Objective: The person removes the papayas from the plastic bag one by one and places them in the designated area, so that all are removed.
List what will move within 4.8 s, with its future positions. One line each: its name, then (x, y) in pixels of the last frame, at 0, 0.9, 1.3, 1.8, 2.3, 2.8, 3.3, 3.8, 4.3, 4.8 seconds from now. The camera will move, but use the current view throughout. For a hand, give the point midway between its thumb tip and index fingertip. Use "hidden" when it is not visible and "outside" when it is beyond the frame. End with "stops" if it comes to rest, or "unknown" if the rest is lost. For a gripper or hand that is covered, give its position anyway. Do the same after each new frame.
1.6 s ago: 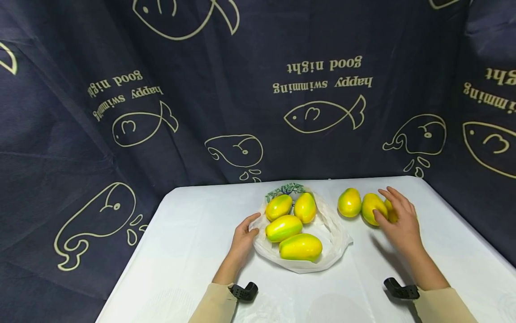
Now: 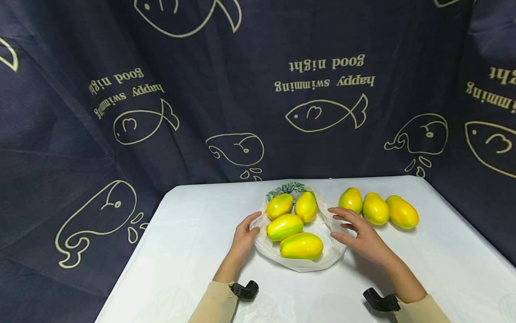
yellow-green papaya: (302, 247) (302, 247) (301, 247) (302, 247) (303, 247) (312, 237) (324, 226) (336, 218) (350, 212) (366, 206)
right hand: (332, 223) (310, 240) (306, 246) (305, 246) (307, 245) (317, 235) (331, 225) (345, 218) (359, 214) (376, 208)

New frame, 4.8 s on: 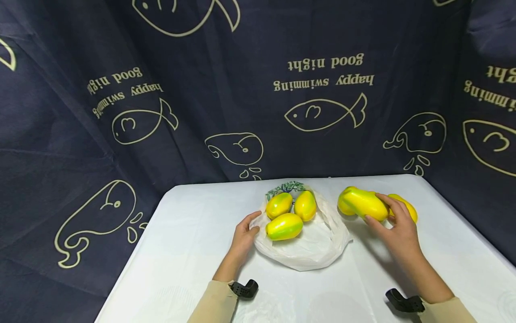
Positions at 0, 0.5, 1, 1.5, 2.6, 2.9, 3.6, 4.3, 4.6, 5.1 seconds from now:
yellow-green papaya: (365, 205) (384, 196) (407, 190) (422, 192) (433, 206) (431, 209) (428, 211) stops
right hand: (375, 207) (394, 198) (419, 191) (433, 193) (445, 210) (443, 212) (442, 214) (443, 214) (444, 214) (437, 206)

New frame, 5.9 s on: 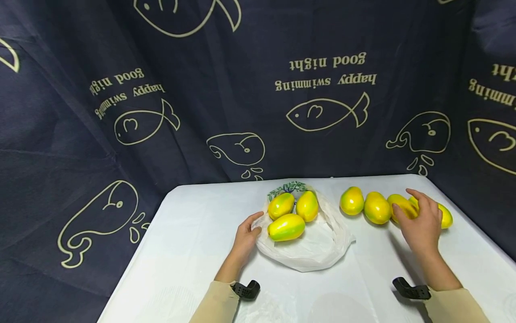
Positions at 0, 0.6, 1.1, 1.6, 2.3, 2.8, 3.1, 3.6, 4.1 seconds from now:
right hand: (406, 199) (369, 202) (333, 210) (310, 219) (295, 225) (291, 230) stops

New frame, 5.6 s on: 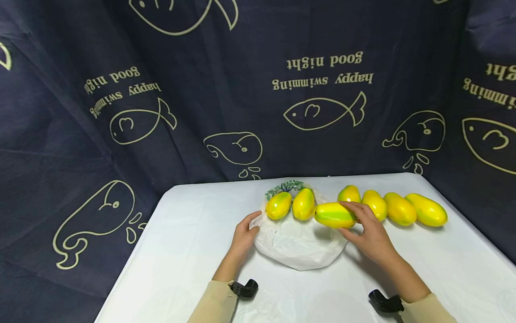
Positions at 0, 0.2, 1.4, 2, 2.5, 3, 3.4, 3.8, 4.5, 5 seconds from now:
yellow papaya with green stripe: (335, 215) (343, 216) (369, 227) stops
right hand: (343, 218) (351, 218) (376, 229) (380, 228) (379, 228) (376, 223) (368, 217) (348, 212) (320, 209) (309, 205)

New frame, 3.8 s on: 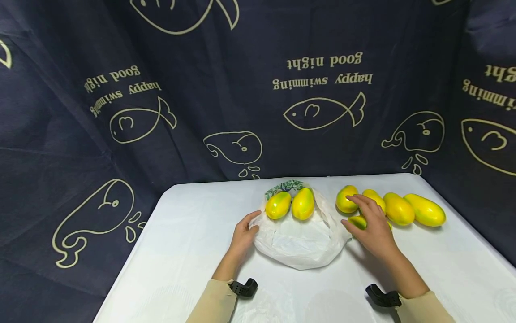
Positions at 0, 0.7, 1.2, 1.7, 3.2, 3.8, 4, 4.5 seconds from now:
yellow-green papaya: (303, 204) (303, 204) (303, 204) (302, 204) (302, 205) (310, 204) (316, 204) (334, 206)
right hand: (348, 212) (319, 208) (308, 205) (303, 207) (303, 208) (313, 206) (319, 205) (340, 205)

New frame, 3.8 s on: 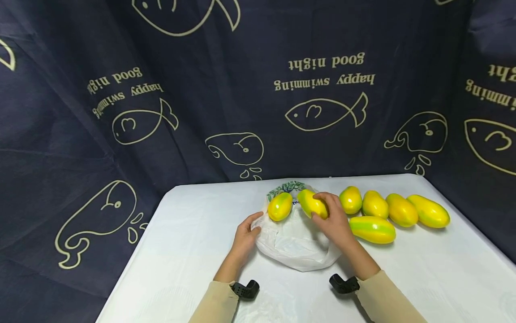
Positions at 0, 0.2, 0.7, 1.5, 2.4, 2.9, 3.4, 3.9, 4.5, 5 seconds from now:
yellow-green papaya: (312, 205) (318, 205) (336, 207) (374, 209) (420, 224) (433, 232) (427, 236) stops
right hand: (315, 207) (321, 206) (342, 206) (387, 205) (441, 217) (455, 225) (449, 228) (451, 230) (455, 227) (442, 214)

